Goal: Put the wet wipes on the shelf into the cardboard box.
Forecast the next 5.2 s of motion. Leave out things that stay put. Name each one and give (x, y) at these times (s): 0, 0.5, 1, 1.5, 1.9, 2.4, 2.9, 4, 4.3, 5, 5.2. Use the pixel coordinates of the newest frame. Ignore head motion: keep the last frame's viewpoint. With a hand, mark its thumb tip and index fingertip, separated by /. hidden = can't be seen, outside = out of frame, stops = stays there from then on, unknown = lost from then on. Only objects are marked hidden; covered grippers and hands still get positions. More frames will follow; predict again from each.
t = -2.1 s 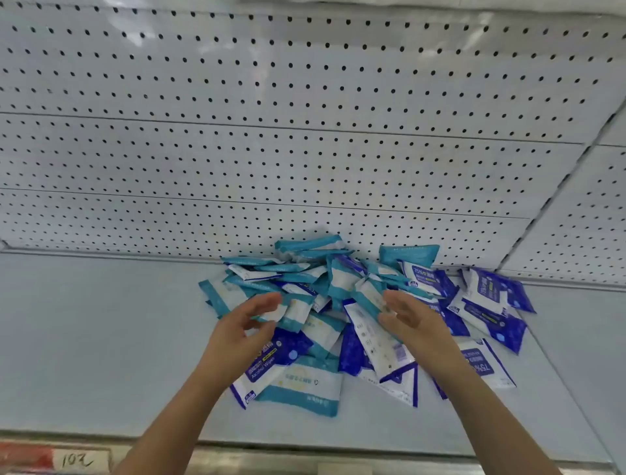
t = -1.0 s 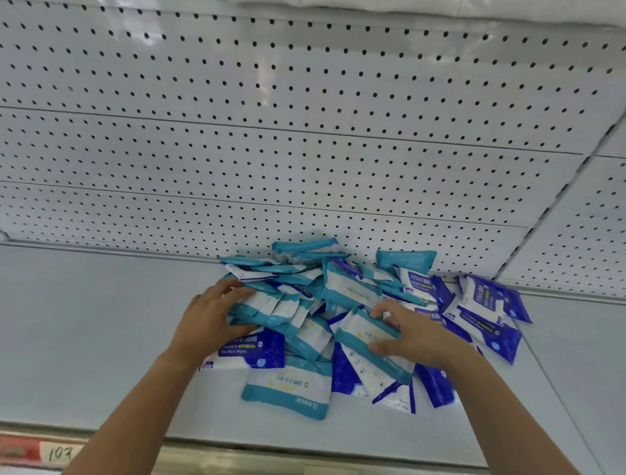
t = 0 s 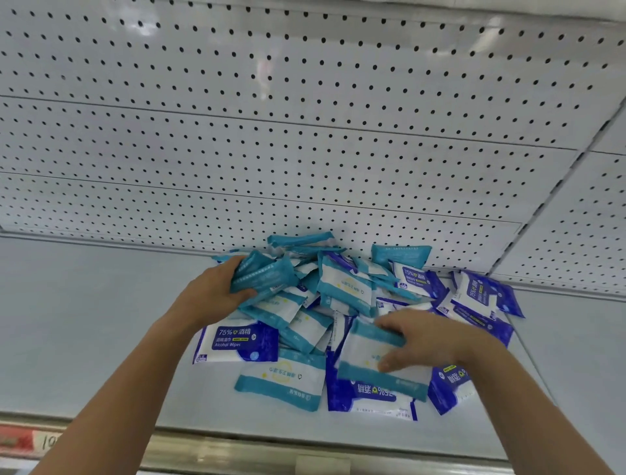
bunch of teal wipe packs: (264, 275) (279, 279) (345, 306) outside hidden hidden hidden outside outside outside outside
bunch of teal-white and blue wipe packs: (381, 360) (372, 384) (444, 363) outside hidden hidden hidden outside outside outside outside
left hand: (255, 289)/(250, 259) (273, 292)/(268, 264) (338, 317)/(345, 293) outside unknown
right hand: (375, 365)/(371, 342) (364, 390)/(356, 342) (454, 365)/(449, 344) outside unknown

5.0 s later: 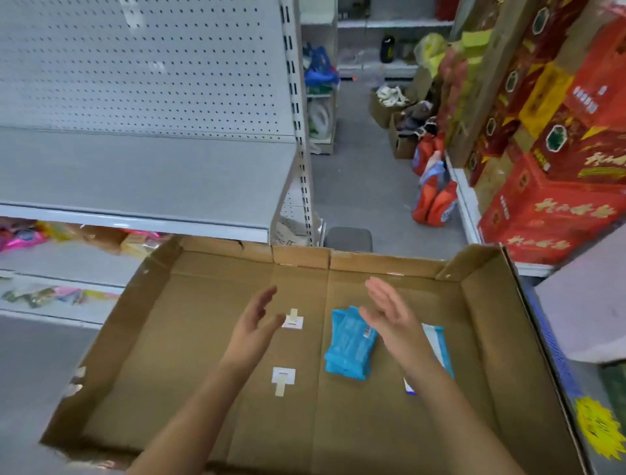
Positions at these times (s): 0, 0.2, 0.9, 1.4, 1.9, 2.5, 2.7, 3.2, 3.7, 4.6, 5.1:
left hand: (285, 313)/(277, 286) (199, 316)/(197, 283) outside outside outside outside outside outside outside outside outside
right hand: (359, 312)/(366, 280) (271, 311)/(276, 274) outside outside outside outside outside outside outside outside outside

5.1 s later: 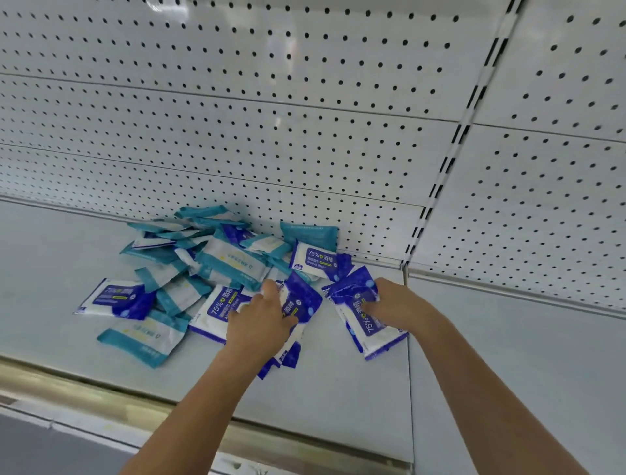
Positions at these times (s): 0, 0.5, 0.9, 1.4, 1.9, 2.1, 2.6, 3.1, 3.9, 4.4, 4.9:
bunch of blue alcohol wipe packs: (291, 313) (282, 304) (354, 329) outside hidden hidden hidden hidden hidden outside outside
bunch of blue alcohol wipe packs: (366, 312) (375, 308) (451, 380) hidden hidden hidden hidden hidden hidden hidden hidden
left hand: (295, 313)/(274, 288) (287, 294)/(271, 274) (361, 332)/(357, 316) outside unknown
right hand: (359, 304)/(370, 297) (366, 306)/(375, 279) (453, 388)/(470, 368) unknown

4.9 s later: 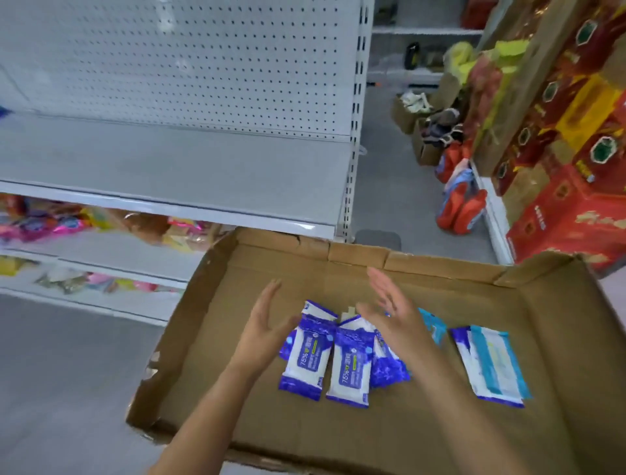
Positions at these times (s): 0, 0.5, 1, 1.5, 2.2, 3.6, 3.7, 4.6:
left hand: (299, 315)/(281, 280) (135, 344)/(111, 311) outside outside outside outside outside outside
right hand: (356, 306)/(365, 266) (191, 332)/(190, 289) outside outside outside outside outside outside

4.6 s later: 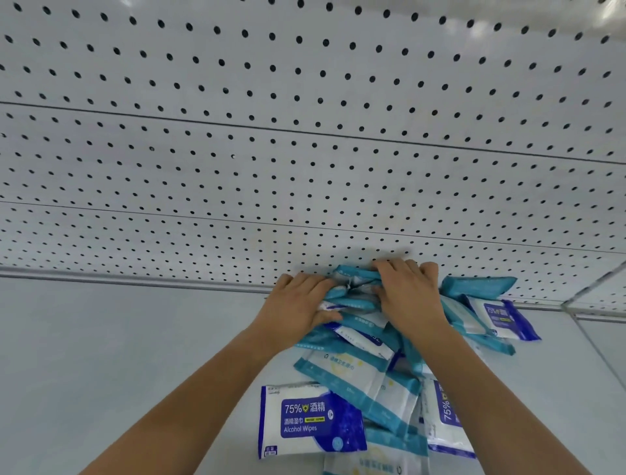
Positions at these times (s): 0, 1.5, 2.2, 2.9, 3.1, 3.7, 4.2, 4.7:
bunch of white and teal wipe packs: (337, 299) outside hidden hidden hidden hidden hidden hidden
bunch of teal-white wipe packs: (364, 277) outside hidden hidden hidden hidden hidden hidden
left hand: (342, 312)/(335, 284) (383, 421)/(377, 403) outside unknown
right hand: (388, 298)/(386, 280) outside/(555, 452) unknown

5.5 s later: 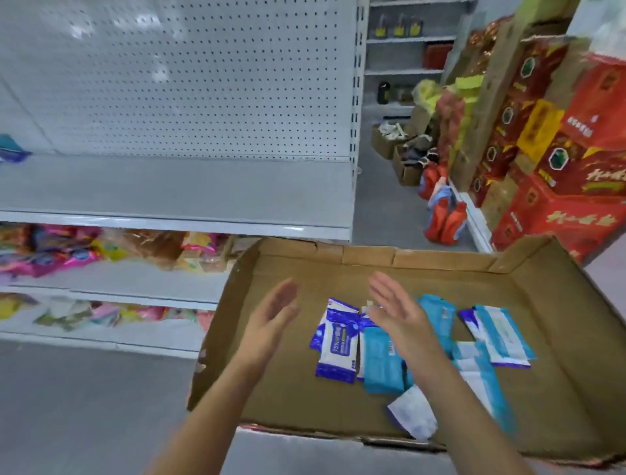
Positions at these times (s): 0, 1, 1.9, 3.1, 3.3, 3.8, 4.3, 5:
left hand: (298, 308)/(296, 282) outside outside outside outside outside outside outside
right hand: (367, 311)/(372, 275) outside outside outside outside outside outside outside

